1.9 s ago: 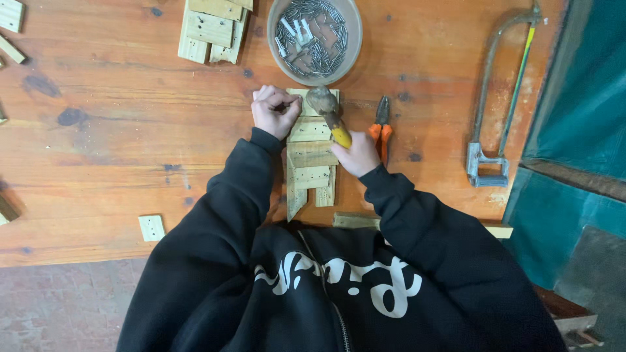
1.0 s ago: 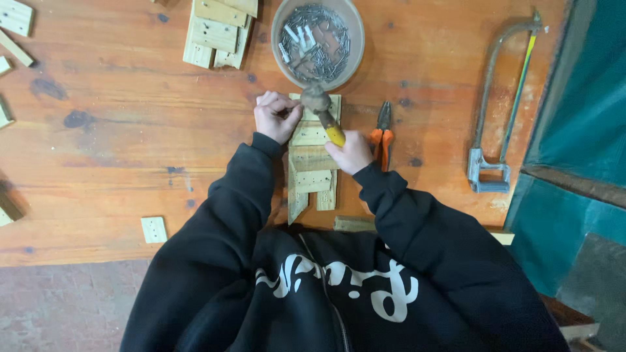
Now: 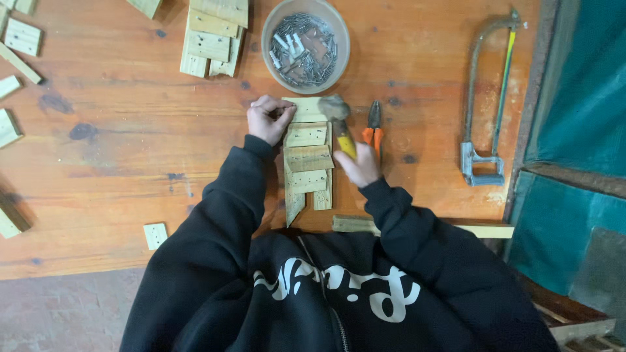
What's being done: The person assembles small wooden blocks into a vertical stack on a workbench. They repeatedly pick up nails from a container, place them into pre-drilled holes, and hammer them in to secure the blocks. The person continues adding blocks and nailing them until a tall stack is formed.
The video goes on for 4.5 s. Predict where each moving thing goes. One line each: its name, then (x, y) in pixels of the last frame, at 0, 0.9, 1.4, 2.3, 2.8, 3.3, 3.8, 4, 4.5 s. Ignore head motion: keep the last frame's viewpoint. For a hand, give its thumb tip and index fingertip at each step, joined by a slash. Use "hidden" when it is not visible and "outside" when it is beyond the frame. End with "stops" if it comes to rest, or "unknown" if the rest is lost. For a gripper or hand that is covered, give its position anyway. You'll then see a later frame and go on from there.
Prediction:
hammer with yellow handle: (342, 133) (411, 139) (405, 137) (411, 137) stops
left hand: (293, 110)/(292, 106) (385, 191)/(393, 174) (384, 188)/(391, 173) (301, 161)/(301, 149) (291, 117)/(282, 96) (294, 101)/(281, 77) stops
right hand: (336, 156)/(344, 157) (409, 156)/(430, 148) (404, 154)/(423, 146) (364, 176)/(373, 165) (336, 136)/(335, 129) (324, 91)/(320, 84) (332, 88)/(329, 83) (321, 73)/(317, 64) (316, 77)/(314, 69)

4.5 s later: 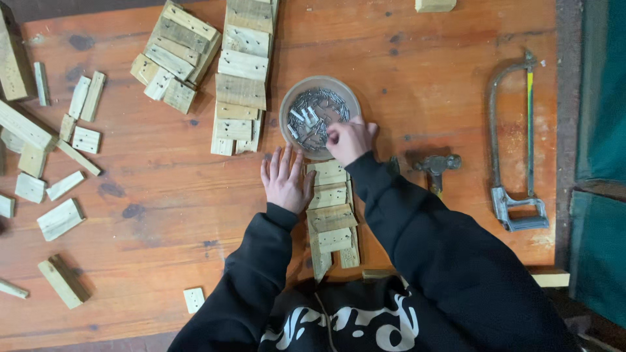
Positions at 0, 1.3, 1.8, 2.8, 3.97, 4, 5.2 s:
small steel nail: hidden (344, 329) (352, 277) (327, 257) stops
left hand: (313, 173)/(301, 153) (338, 316)/(340, 309) (321, 267)/(311, 254) (327, 262)/(316, 244) stops
right hand: (334, 145)/(331, 139) (345, 325)/(346, 328) (354, 276)/(353, 277) (331, 256)/(329, 255) stops

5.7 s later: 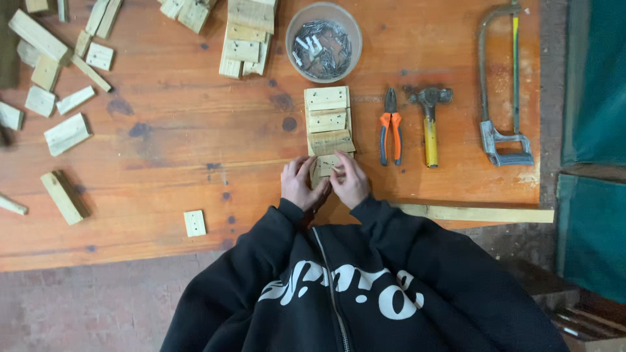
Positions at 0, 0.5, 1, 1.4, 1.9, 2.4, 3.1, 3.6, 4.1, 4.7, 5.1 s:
hammer with yellow handle: (429, 122) (429, 122) (429, 122) (431, 123) (442, 124) (411, 176) (358, 199) (352, 187) (359, 183) (362, 186) (364, 187)
left hand: (324, 181)/(315, 158) (356, 184)/(354, 164) (427, 190)/(432, 169) (430, 179)/(432, 163) (434, 176)/(436, 160) (385, 204)/(383, 194) (326, 171)/(324, 169) (323, 167)/(322, 167) (323, 167)/(323, 166) (327, 164)/(327, 165) (329, 166)/(330, 168)
right hand: (336, 171)/(336, 154) (381, 174)/(388, 165) (434, 155)/(450, 142) (425, 151)/(438, 132) (433, 137)/(434, 141) (401, 183)/(408, 181) (344, 206)/(352, 210) (341, 191)/(348, 195) (348, 192)/(355, 194) (351, 194)/(357, 197) (352, 196)/(358, 198)

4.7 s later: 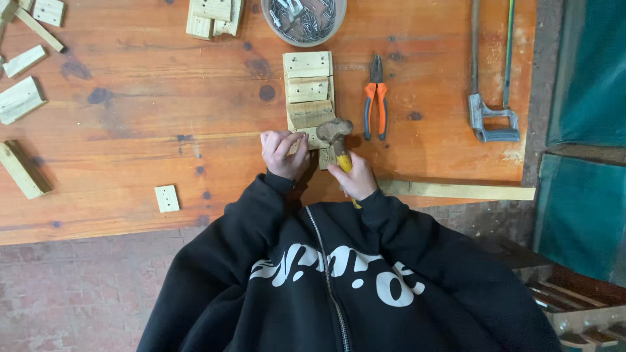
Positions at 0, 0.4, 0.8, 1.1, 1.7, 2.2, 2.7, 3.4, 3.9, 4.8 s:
right hand: (330, 166)/(338, 170) (332, 168)/(338, 170) (332, 167)/(339, 170) (332, 166)/(339, 170) (334, 163)/(340, 165) (333, 162)/(340, 166) (331, 163)/(339, 166) (324, 164)/(330, 159) (331, 164)/(337, 163) (330, 163)/(336, 155)

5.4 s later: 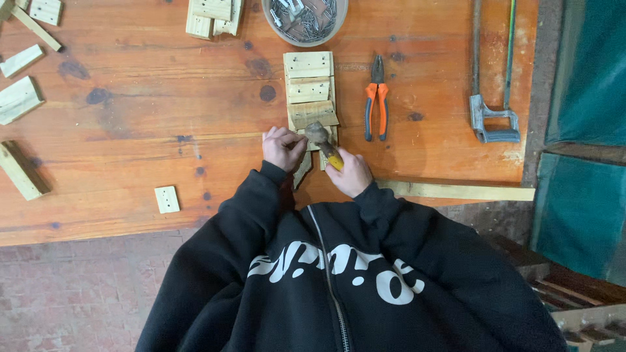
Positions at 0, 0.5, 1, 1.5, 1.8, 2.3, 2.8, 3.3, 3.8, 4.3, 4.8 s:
hammer with yellow handle: (332, 156) (333, 156) (333, 153) (345, 157) (361, 151) (378, 140) (438, 111) (441, 98) (448, 94) (446, 95) (437, 97)
left hand: (304, 139)/(304, 139) (306, 138)/(305, 137) (305, 139)/(304, 138) (305, 138)/(304, 136) (307, 139)/(304, 137) (313, 141)/(309, 134) (403, 149)/(406, 135) (404, 152)/(408, 137) (406, 149)/(410, 134) (392, 133)/(391, 129) (389, 144)/(386, 143)
right hand: (329, 166)/(333, 157) (329, 166)/(334, 159) (329, 160)/(333, 154) (339, 170)/(344, 162) (355, 166)/(356, 158) (365, 152)/(373, 136) (418, 122)/(439, 109) (419, 111)/(439, 95) (423, 115)/(445, 94) (429, 126)/(438, 111) (424, 111)/(433, 107)

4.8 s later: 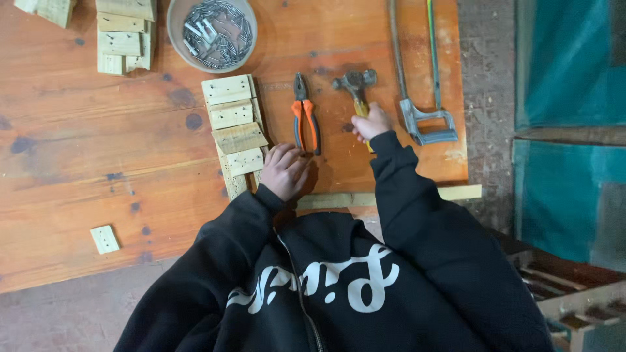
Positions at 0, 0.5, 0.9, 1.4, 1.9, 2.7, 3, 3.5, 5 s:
hammer with yellow handle: (361, 108) (359, 109) (371, 103) (366, 102) (355, 99) (353, 103) (352, 101) (336, 101) hidden
left hand: (311, 162)/(309, 161) (316, 168)/(317, 146) (316, 167)/(318, 143) (316, 166)/(317, 142) (314, 164)/(316, 141) (303, 157)/(312, 144) (297, 155)/(298, 150) (218, 154)/(214, 150) (94, 264)/(62, 270)
right hand: (355, 122)/(364, 116) (352, 127)/(353, 127) (366, 121)/(378, 106) (359, 119)/(371, 105) (351, 117)/(363, 100) (349, 122)/(362, 105) (355, 135)/(360, 123) (276, 142)/(272, 138) (99, 248)/(59, 244)

